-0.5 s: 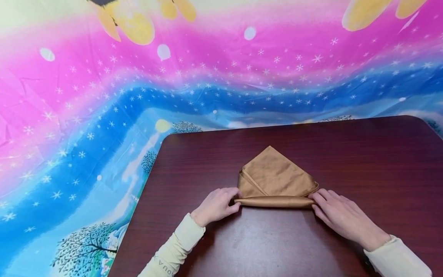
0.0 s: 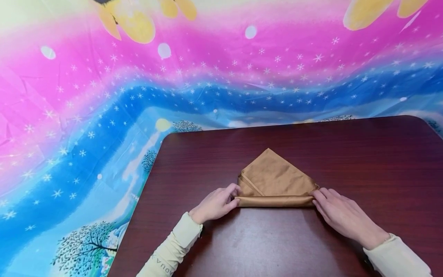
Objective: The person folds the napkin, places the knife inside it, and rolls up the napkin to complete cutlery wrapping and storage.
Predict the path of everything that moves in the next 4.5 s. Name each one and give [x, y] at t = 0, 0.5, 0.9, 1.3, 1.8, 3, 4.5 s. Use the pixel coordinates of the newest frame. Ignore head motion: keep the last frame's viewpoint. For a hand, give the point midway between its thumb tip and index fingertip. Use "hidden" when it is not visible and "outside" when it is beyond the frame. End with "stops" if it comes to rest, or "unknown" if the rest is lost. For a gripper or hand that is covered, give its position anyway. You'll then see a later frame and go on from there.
left hand: [242, 197] [242, 196] [242, 196] [242, 196] [242, 198] [240, 201] [241, 209]
right hand: [317, 200] [314, 198] [314, 197] [313, 197] [313, 198] [315, 200] [315, 211]

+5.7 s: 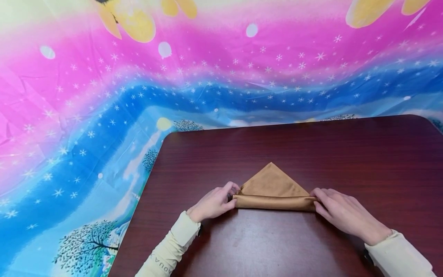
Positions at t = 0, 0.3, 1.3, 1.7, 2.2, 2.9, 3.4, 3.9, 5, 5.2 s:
left hand: [239, 196] [239, 196] [239, 198] [239, 198] [244, 205] [241, 206] [239, 204] [239, 200] [238, 194] [238, 194]
right hand: [317, 203] [316, 201] [313, 199] [314, 197] [310, 208] [311, 209] [310, 205] [311, 203] [310, 198] [309, 197]

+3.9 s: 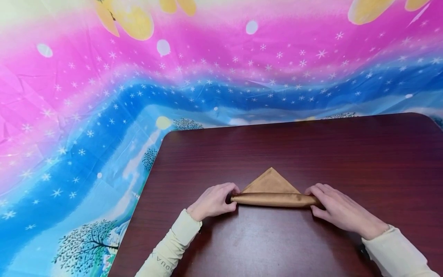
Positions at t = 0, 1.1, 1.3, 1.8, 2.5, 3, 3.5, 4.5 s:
left hand: [239, 200] [238, 193] [238, 194] [237, 195] [238, 195] [243, 205] [241, 200] [239, 188]
right hand: [311, 203] [310, 197] [310, 197] [311, 197] [310, 198] [309, 204] [310, 203] [309, 193]

